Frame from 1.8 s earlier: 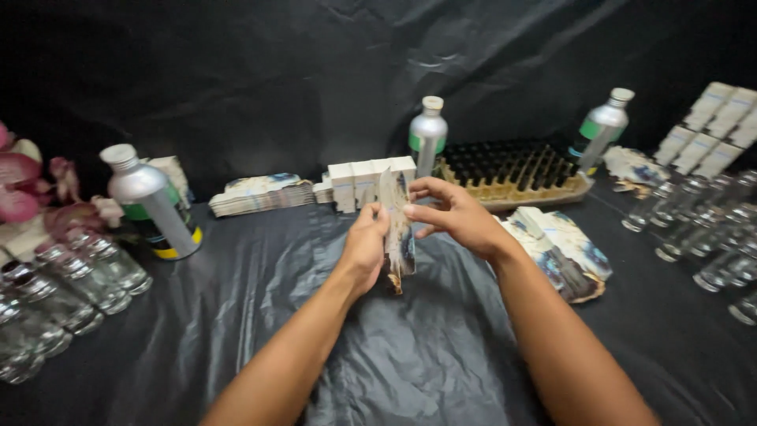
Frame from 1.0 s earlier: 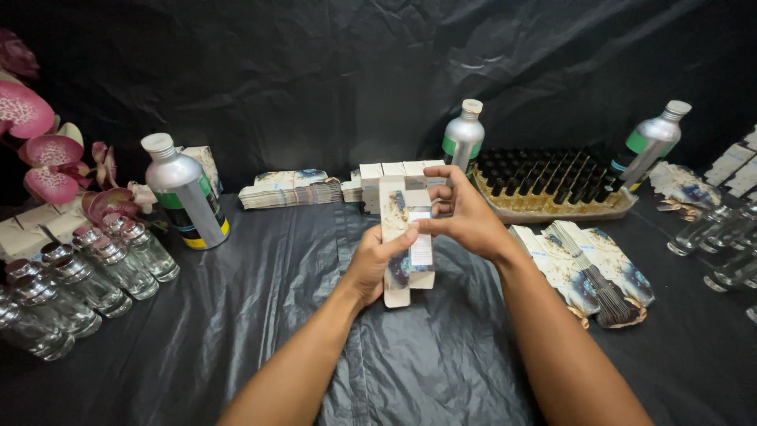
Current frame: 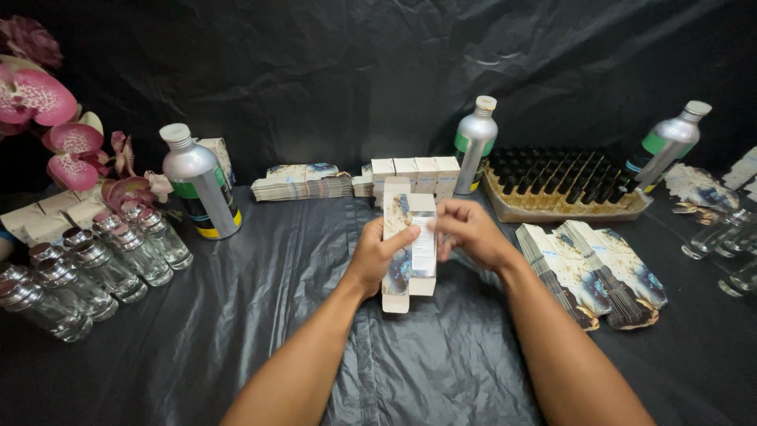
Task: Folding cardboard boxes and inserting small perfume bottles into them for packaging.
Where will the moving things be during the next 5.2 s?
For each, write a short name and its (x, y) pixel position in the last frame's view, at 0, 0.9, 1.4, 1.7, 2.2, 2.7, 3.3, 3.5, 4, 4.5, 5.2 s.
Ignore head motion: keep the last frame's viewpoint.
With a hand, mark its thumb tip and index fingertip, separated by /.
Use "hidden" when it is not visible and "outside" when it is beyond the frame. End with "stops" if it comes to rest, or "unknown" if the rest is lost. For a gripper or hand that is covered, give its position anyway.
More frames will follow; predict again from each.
small printed cardboard perfume box: (408, 244) (408, 244) (404, 243) (404, 243) (406, 223) (420, 256) (409, 246) (400, 238) (404, 244) (396, 239) (396, 240)
left hand: (429, 224)/(418, 229) (428, 222)/(417, 230) (423, 219)/(413, 225) (420, 217)/(410, 222) (376, 194)/(331, 185) (428, 253)/(426, 238) (418, 225)/(412, 230) (407, 217)/(399, 225) (416, 223)/(407, 233) (402, 216)/(396, 224) (402, 217)/(396, 224)
right hand: (429, 224)/(430, 226) (427, 219)/(430, 223) (419, 235)/(421, 234) (419, 238)/(425, 236) (428, 218)/(423, 204) (434, 211)/(438, 167) (425, 215)/(428, 220) (418, 242)/(419, 241) (422, 213)/(421, 214) (418, 257)/(417, 253) (415, 257)/(415, 256)

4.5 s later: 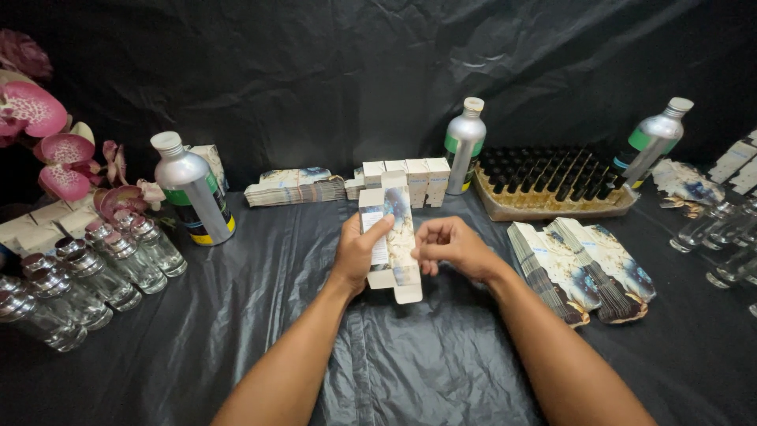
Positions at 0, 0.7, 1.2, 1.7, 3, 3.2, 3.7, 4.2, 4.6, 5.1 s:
small printed cardboard perfume box: (392, 239) (391, 240) (398, 244) (395, 230) (423, 245) (420, 247) (416, 239) stops
left hand: (397, 216)/(391, 224) (397, 217)/(390, 223) (407, 222)/(399, 228) (403, 214)/(395, 197) (440, 256)/(418, 220) (438, 259)/(416, 223) (435, 252)/(412, 219) (431, 248)/(410, 212) (434, 252)/(410, 213) (435, 253)/(408, 210)
right hand: (414, 256)/(412, 252) (411, 256)/(411, 255) (416, 227)/(417, 230) (411, 253)/(413, 244) (416, 193)/(419, 188) (409, 198)/(414, 191) (404, 193)/(405, 186) (417, 188)/(409, 180) (417, 190)/(410, 184) (407, 191)/(407, 186)

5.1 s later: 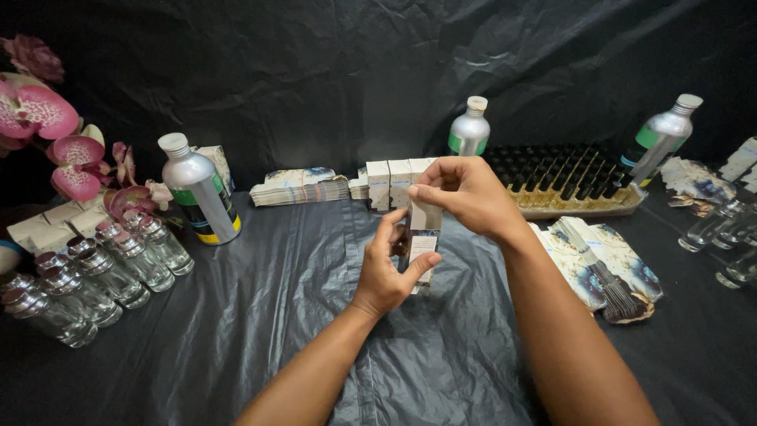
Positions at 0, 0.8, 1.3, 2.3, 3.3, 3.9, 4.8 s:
left hand: (440, 256)/(413, 212) (441, 256)/(412, 212) (442, 256)/(413, 213) (442, 256)/(411, 212) (422, 237)/(402, 186) (424, 239)/(419, 206) (420, 236)/(406, 209)
right hand: (411, 193)/(412, 188) (420, 194)/(414, 189) (413, 192)/(413, 190) (421, 204)/(412, 184) (429, 202)/(418, 194) (435, 198)/(434, 174) (416, 206)/(417, 198)

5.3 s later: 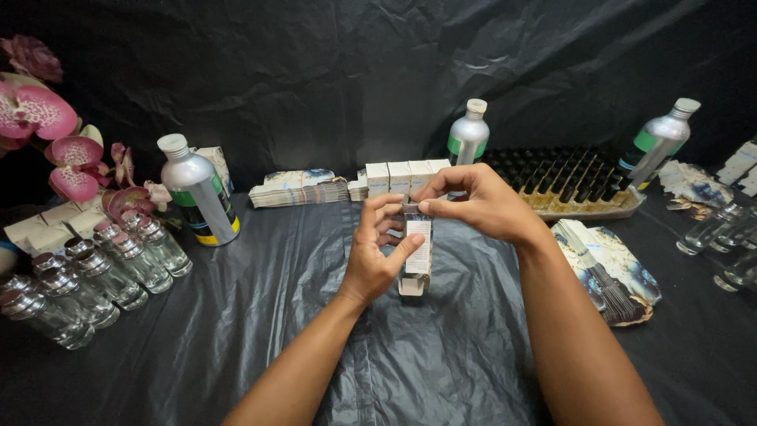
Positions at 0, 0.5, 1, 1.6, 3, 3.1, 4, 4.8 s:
small printed cardboard perfume box: (416, 246) (417, 243) (418, 228) (435, 247) (486, 228) (479, 227) (404, 234) (403, 237)
small perfume bottle with black cap: hidden hidden hidden hidden (566, 198) (566, 190) (415, 201) hidden
left hand: (420, 234)/(398, 200) (418, 225)/(407, 198) (405, 229)/(375, 195) (445, 270)/(434, 238) (499, 244)/(480, 219) (494, 242)/(474, 217) (418, 247)/(404, 215) (415, 247)/(401, 212)
right hand: (417, 208)/(417, 202) (416, 219)/(415, 193) (432, 235)/(433, 196) (431, 212)/(431, 173) (568, 203)/(566, 198) (566, 193)/(566, 187) (430, 190)/(418, 180) (407, 227)/(400, 225)

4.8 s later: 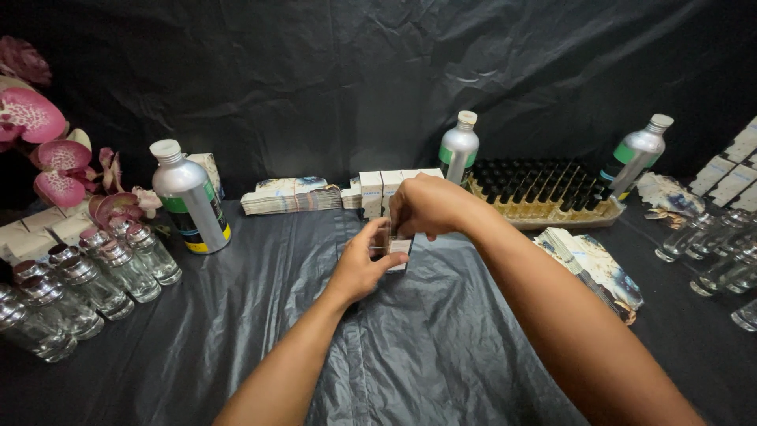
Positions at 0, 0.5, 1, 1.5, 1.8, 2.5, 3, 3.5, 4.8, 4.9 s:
left hand: (407, 256)/(393, 222) (408, 257)/(390, 221) (404, 253)/(376, 212) (401, 251)/(390, 213) (401, 250)/(404, 222) (410, 255)/(410, 229) stops
right hand: (400, 236)/(393, 235) (404, 233)/(394, 231) (413, 202)/(426, 197) (409, 239)/(402, 224) (413, 215)/(414, 211) (396, 209)/(393, 204) (399, 211)/(393, 206) (403, 209)/(394, 202) (394, 207)/(393, 205) (393, 207)/(393, 205)

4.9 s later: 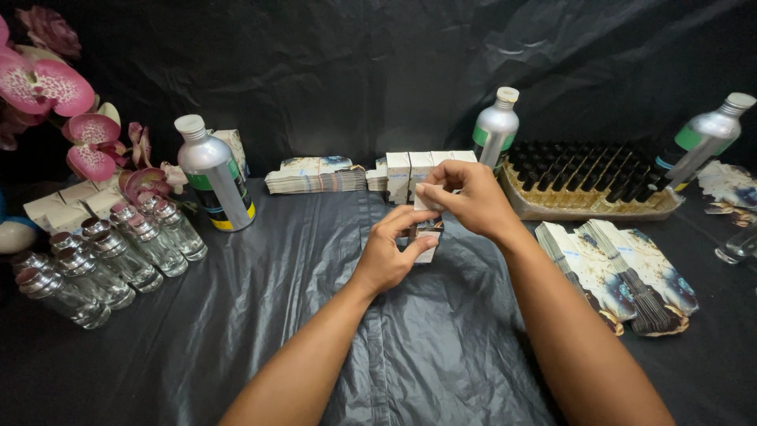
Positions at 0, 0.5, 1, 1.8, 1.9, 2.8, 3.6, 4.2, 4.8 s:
small printed cardboard perfume box: (426, 237) (425, 238) (426, 237) (426, 237) (426, 237) (419, 231) (416, 228) (412, 223) (366, 176)
left hand: (438, 238)/(438, 213) (437, 238)/(439, 213) (438, 239)/(438, 214) (438, 238)/(440, 213) (438, 239)/(439, 213) (431, 231)/(413, 209) (427, 228)/(413, 210) (423, 230)/(408, 195) (373, 179)/(368, 149)
right hand: (424, 188)/(424, 187) (425, 189)/(424, 186) (435, 191)/(426, 185) (422, 190)/(420, 186) (421, 188)/(421, 186) (422, 212)/(419, 200) (422, 223)/(415, 213) (420, 192)/(438, 199) (441, 207)/(440, 158)

